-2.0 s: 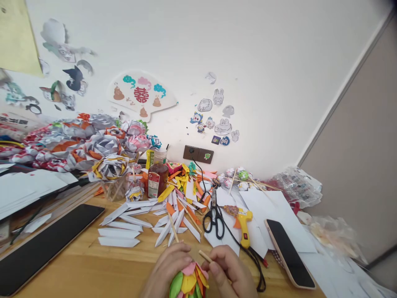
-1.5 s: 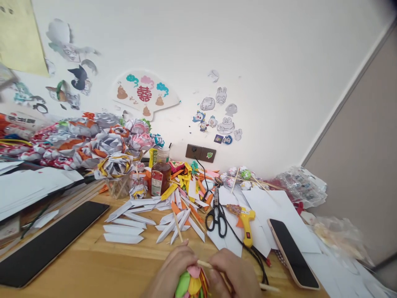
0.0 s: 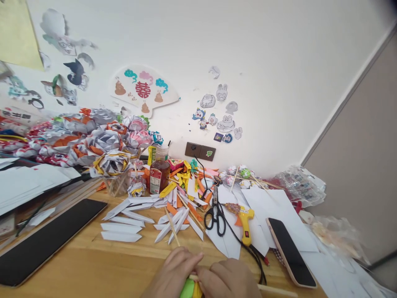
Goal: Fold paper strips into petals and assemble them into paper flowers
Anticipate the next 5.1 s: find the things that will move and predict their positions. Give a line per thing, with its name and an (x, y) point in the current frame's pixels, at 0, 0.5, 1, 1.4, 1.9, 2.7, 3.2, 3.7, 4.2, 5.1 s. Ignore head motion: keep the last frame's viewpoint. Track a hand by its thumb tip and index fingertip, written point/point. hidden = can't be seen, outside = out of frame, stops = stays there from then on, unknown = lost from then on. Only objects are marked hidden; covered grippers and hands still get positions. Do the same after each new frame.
wooden stick: (243, 285) (243, 286) (245, 291) (241, 291) (240, 283) (245, 279) (246, 280) (235, 278) (234, 281) (240, 283)
right hand: (205, 276)/(197, 271) (205, 276)/(197, 273) (205, 275)/(202, 285) (201, 288)/(199, 284) (202, 284)/(196, 272) (203, 277)/(198, 266) (203, 273)/(203, 276) (201, 278)/(199, 279) (204, 278)/(201, 281) (201, 274)/(198, 273)

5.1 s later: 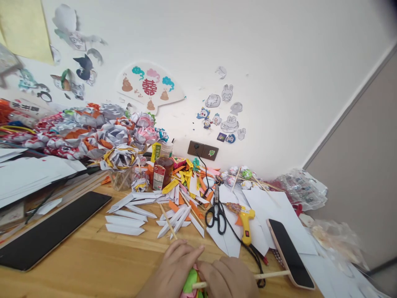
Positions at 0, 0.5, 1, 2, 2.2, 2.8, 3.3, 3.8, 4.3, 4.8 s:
multicolored paper flower on a stick: (193, 283) (192, 283) (192, 280) (184, 271) (187, 272) (191, 279) (191, 281) (192, 281) stops
wooden stick: (241, 279) (236, 277) (239, 265) (233, 273) (239, 266) (244, 265) (248, 274) (252, 278) stops
left hand: (193, 291)/(202, 250) (194, 284)/(203, 250) (193, 284)/(200, 262) (193, 274)/(190, 251) (193, 283)/(193, 255) outside/(198, 263) (196, 286)/(203, 269) (195, 277)/(201, 268) (195, 289)/(198, 260) outside/(199, 271)
right hand: (203, 268)/(200, 267) (207, 278)/(198, 269) (218, 255)/(214, 237) (205, 273)/(200, 277) (213, 264)/(208, 254) (214, 271)/(204, 268) (209, 275)/(202, 276) (208, 271)/(201, 268) (204, 273)/(199, 265) (211, 268)/(205, 264)

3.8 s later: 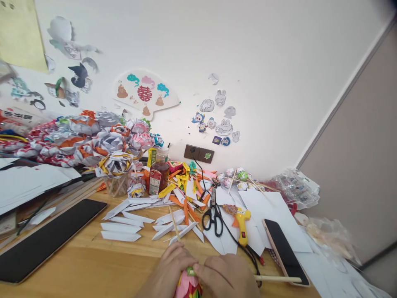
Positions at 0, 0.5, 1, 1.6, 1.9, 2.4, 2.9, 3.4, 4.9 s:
left hand: (192, 281)/(198, 272) (192, 293)/(195, 263) outside/(195, 273) (192, 286)/(198, 279) (192, 277)/(196, 279) (191, 278)/(196, 280) (191, 278)/(195, 281) (194, 287)/(201, 284) (187, 286)/(197, 267)
right hand: (203, 273)/(196, 270) (199, 275)/(195, 268) (206, 269)/(200, 266) (206, 273)/(201, 269) (206, 271)/(200, 272) (206, 280)/(198, 275) (203, 276)/(198, 272) (208, 281)/(198, 274) (210, 269)/(204, 276)

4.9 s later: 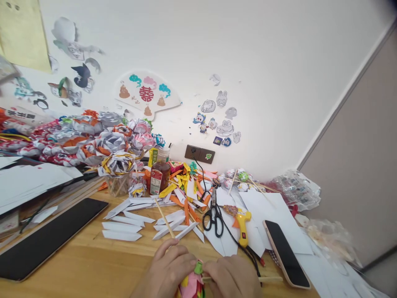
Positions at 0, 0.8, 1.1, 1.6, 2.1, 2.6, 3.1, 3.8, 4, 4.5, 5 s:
multicolored paper flower on a stick: (192, 282) (193, 282) (192, 283) (192, 284) (193, 285) (192, 286) (193, 286) (192, 281) (191, 278) (181, 269) (193, 273)
wooden stick: (242, 279) (242, 279) (242, 279) (242, 280) (241, 282) (242, 280) (241, 279) (243, 274) (238, 266) (220, 278) (236, 264)
left hand: (187, 286)/(197, 267) (185, 286)/(196, 269) (186, 286)/(196, 269) (187, 284)/(197, 273) (185, 287)/(198, 273) (186, 286)/(197, 271) (186, 285)/(197, 270) (186, 284)/(195, 266) (188, 282)/(197, 259) (182, 286)/(180, 245) (192, 283)/(198, 256)

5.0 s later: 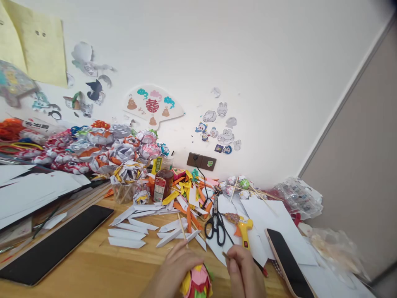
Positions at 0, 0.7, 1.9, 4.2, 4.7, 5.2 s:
multicolored paper flower on a stick: (196, 281) (195, 293) (197, 296) (194, 289) (190, 287) (192, 291)
wooden stick: (239, 271) (241, 275) (252, 284) (217, 286) (223, 286) (230, 287)
left hand: (196, 292)/(201, 263) outside/(208, 259) outside/(210, 265) outside/(200, 271) (193, 293)/(196, 265) outside/(200, 273)
right hand: (230, 262)/(224, 261) (210, 285)/(210, 282) (211, 284)/(203, 278) (211, 278)/(206, 278) unknown

